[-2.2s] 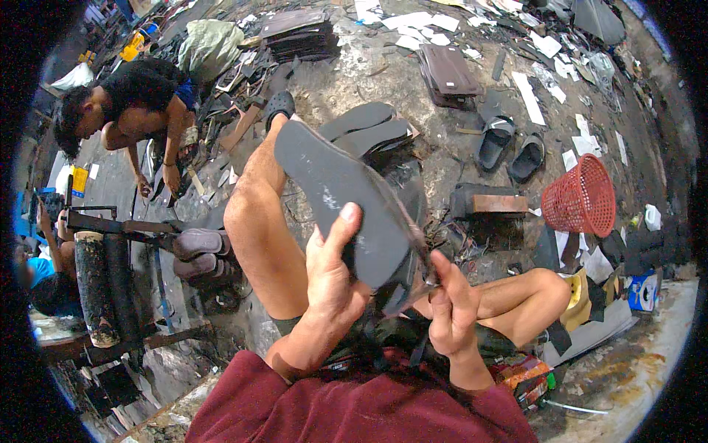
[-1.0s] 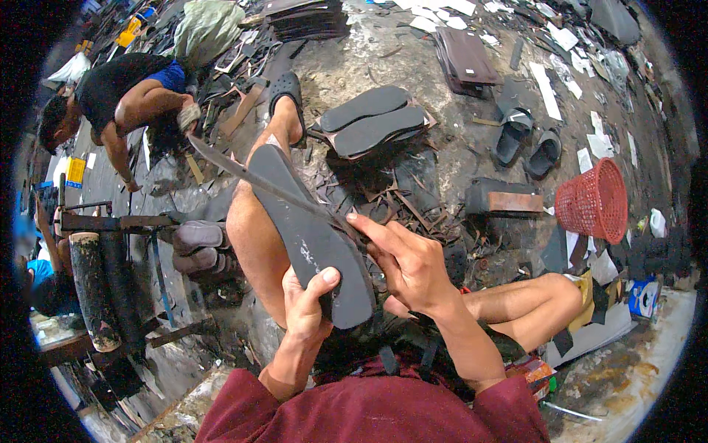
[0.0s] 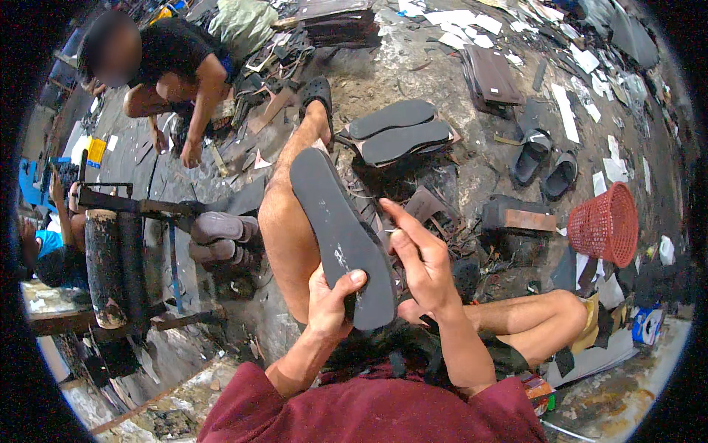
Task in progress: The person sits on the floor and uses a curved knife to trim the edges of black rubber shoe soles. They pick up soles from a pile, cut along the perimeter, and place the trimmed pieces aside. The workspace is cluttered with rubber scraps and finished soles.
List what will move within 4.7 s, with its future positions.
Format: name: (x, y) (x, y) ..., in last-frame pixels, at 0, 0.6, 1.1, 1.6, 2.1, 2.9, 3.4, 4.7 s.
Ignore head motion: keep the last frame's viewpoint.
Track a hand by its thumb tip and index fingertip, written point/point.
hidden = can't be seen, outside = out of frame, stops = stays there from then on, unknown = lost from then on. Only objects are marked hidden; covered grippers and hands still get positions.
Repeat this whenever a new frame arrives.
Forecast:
curved knife with wooden handle: (371, 205) (319, 150) (392, 301) (365, 303) (424, 223) (443, 256) (384, 259) (541, 162)
black and brown sole with white scuffs: (343, 238) (349, 244) (343, 324) (379, 358) (388, 321) (393, 207) (357, 228) (421, 204)
left hand: (361, 270)/(359, 252) (369, 280)/(366, 260) (334, 274)/(350, 256) (398, 335)/(405, 313) (360, 286)/(412, 270) (407, 210)/(410, 193) (378, 264)/(375, 225) (378, 304)/(371, 263)
right hand: (393, 241)/(385, 211) (382, 215)/(372, 190) (435, 328)/(429, 308) (464, 323)/(450, 295) (478, 303)/(466, 275) (462, 311)/(470, 287) (449, 318)/(448, 290) (504, 190)/(490, 179)

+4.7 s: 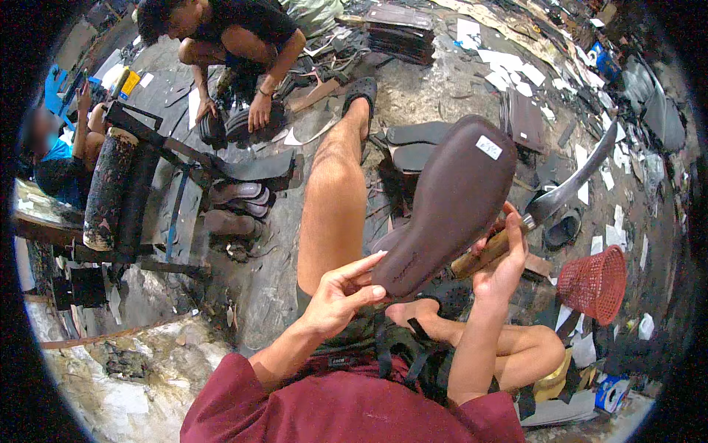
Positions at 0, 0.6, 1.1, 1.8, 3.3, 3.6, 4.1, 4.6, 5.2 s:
curved knife with wooden handle: (553, 199) (460, 222) (479, 220) (529, 214) (488, 289) (436, 317) (410, 201) (411, 287) (377, 237)
black and brown sole with white scuffs: (448, 205) (253, 179) (229, 270) stops
black and brown sole with white sticker: (415, 234) (415, 234) (435, 226) (434, 231) (385, 243) (372, 242) (386, 244) (347, 296) (356, 300)
left hand: (383, 290)/(384, 252) (280, 251)/(271, 237) (254, 277)/(254, 282) (428, 242)/(428, 216) (382, 220)/(388, 208) (368, 220)/(373, 207) (389, 233)/(386, 216) (354, 233)/(368, 238) (379, 254)/(382, 253)
right hand: (517, 215)/(506, 204) (439, 219)/(440, 219) (401, 235)/(411, 234) (462, 248)/(484, 252) (475, 314)/(484, 285) (468, 353)/(463, 335) (420, 244)/(421, 218) (432, 326)/(435, 306) (439, 284)/(434, 257)

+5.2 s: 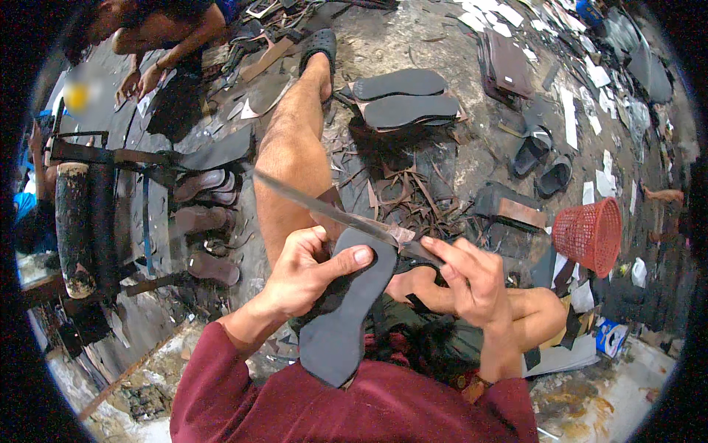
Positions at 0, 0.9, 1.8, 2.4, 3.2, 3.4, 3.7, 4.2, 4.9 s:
curved knife with wooden handle: (360, 224) (456, 222) (401, 267) (331, 104) (389, 254) (353, 239) (489, 236) (420, 253) (396, 227)
black and brown sole with white sticker: (348, 308) (451, 191) (358, 220) (365, 225) (367, 345) (372, 350) (380, 338) (369, 192) (359, 198)
left hand: (366, 251)/(369, 244) (434, 183)/(426, 170) (343, 230)/(369, 242) (377, 256)/(374, 237) (337, 255)/(343, 224) (361, 279)/(361, 247) (268, 250)/(285, 212) (350, 189)/(350, 174) (355, 226)/(351, 203)
right hand: (439, 269)/(430, 240) (472, 293)/(482, 264) (435, 310)/(439, 285) (398, 178)/(392, 150) (440, 297)/(439, 274) (437, 292)/(436, 263) (487, 282)/(489, 238) (453, 302)/(457, 281) (444, 284)/(446, 256)

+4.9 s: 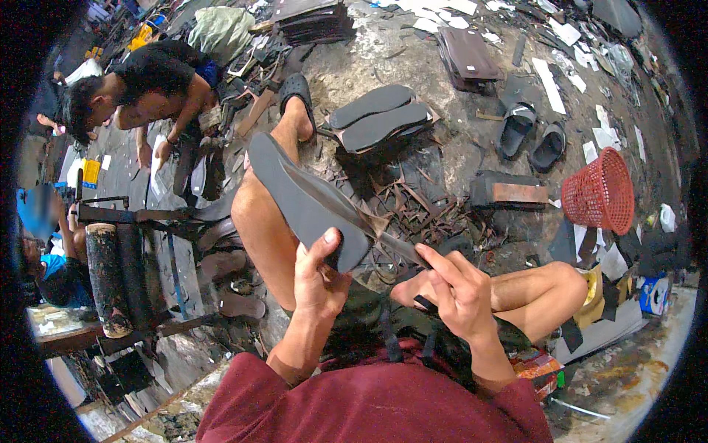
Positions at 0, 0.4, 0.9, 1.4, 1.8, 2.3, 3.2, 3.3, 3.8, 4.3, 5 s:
curved knife with wooden handle: (371, 230) (394, 170) (530, 109) (527, 139) (497, 154) (501, 161) (402, 134) (423, 128) (533, 153) (457, 278) (380, 215)
black and brown sole with white sticker: (308, 205) (268, 245) (387, 193) (230, 310) (233, 305) (249, 317) (251, 334) stops
black and brown rubber sole: (384, 125) (384, 125) (384, 125) (384, 125) (384, 125) (384, 125) (379, 131) (386, 130) (360, 161) (296, 170) (304, 184)
black and brown rubber sole: (371, 105) (371, 105) (371, 105) (371, 105) (371, 105) (371, 105) (369, 110) (370, 115) (425, 149) (359, 127) (365, 146)
left hand: (330, 234)/(331, 218) (350, 266)/(340, 243) (391, 272)/(346, 217) (254, 297)/(240, 314) (261, 296)/(242, 315) (274, 307)/(256, 322) (243, 291)/(232, 290) (228, 261)/(216, 254) (391, 205)/(378, 190) (326, 186)/(312, 175) (337, 205)/(331, 194)
right hand: (431, 275)/(423, 247) (399, 201)/(389, 187) (444, 155)/(458, 127) (507, 151)/(504, 143) (480, 175)/(481, 165) (482, 181)/(483, 172) (374, 146)/(387, 149) (384, 147)/(400, 146) (476, 217)/(499, 197) (462, 306)/(460, 283) (420, 267)/(414, 245)

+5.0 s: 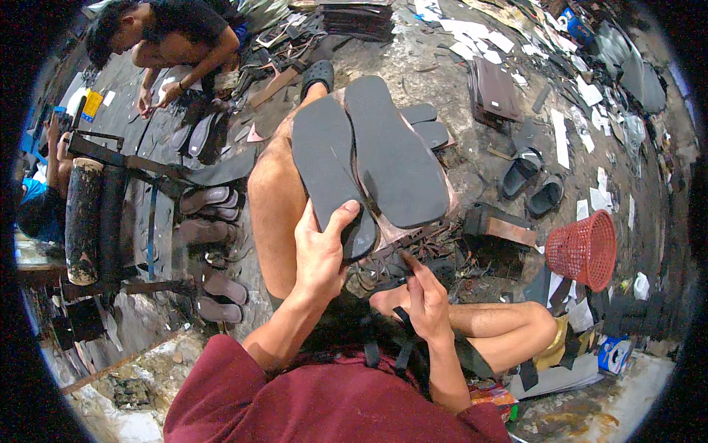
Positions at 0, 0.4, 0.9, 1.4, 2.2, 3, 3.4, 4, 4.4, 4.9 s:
curved knife with wooden handle: (382, 221) (340, 151) (338, 112) (329, 166) (320, 239) (368, 203) (408, 173) (356, 202) (472, 186) (389, 260)
black and brown rubber sole: (330, 175) (326, 170) (330, 170) (338, 183) (321, 296) (347, 293) (386, 206) (347, 215) (333, 215) (320, 295)
black and brown rubber sole: (395, 153) (391, 147) (394, 153) (422, 176) (425, 290) (489, 268) (468, 365) (415, 308) (420, 252) (420, 252)
left hand: (351, 203)/(343, 190) (348, 199)/(341, 187) (349, 203)/(340, 189) (364, 239)/(349, 213) (327, 258)/(333, 248) (326, 236)/(364, 233) (395, 214)/(405, 200) (374, 238)/(358, 214) (342, 238)/(322, 181) (313, 217)/(328, 218)
right hand: (409, 281)/(408, 259) (368, 227)/(369, 215) (348, 219)/(360, 188) (392, 217)/(385, 193) (413, 292)/(405, 277) (420, 270)/(420, 220) (425, 328)/(434, 283) (408, 277)/(410, 254) (462, 248)/(476, 218) (420, 310)/(421, 287)

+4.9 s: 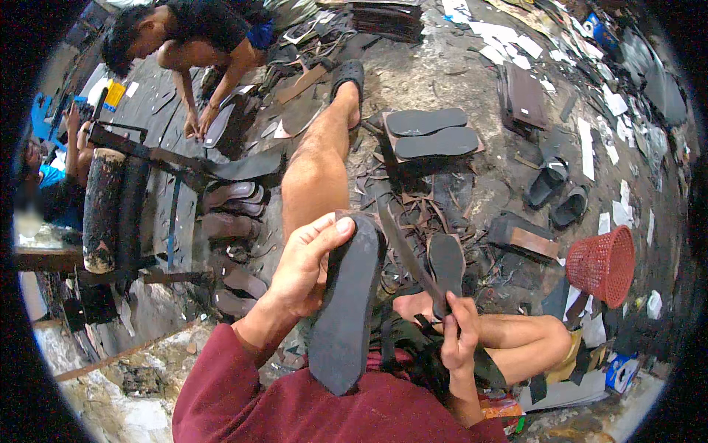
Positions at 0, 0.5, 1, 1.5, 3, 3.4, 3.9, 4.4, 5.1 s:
curved knife with wooden handle: (415, 266) (380, 257) (318, 239) (520, 171) (524, 209) (543, 199) (491, 239) (463, 249) (483, 252)
black and brown rubber sole: (347, 301) (342, 289) (338, 296) (413, 296) (428, 222) (454, 224) (225, 272) (237, 286) (237, 286)
black and brown rubber sole: (446, 266) (446, 266) (446, 266) (446, 266) (446, 266) (446, 266) (446, 266) (445, 274) (373, 278)
left hand: (345, 222)/(360, 223) (345, 243)/(358, 237) (353, 265)/(360, 250) (364, 280)/(421, 222) (402, 273)/(384, 215) (415, 291)/(423, 239) (251, 260)/(232, 270) (244, 232)/(228, 234) (368, 233)/(368, 206)
right hand: (442, 318)/(445, 296) (434, 304)/(429, 277) (414, 264)/(393, 233) (505, 269)/(506, 229) (486, 262)/(505, 224) (474, 239)/(488, 218) (475, 280)/(480, 279) (445, 282)/(465, 271) (447, 307)/(449, 297)

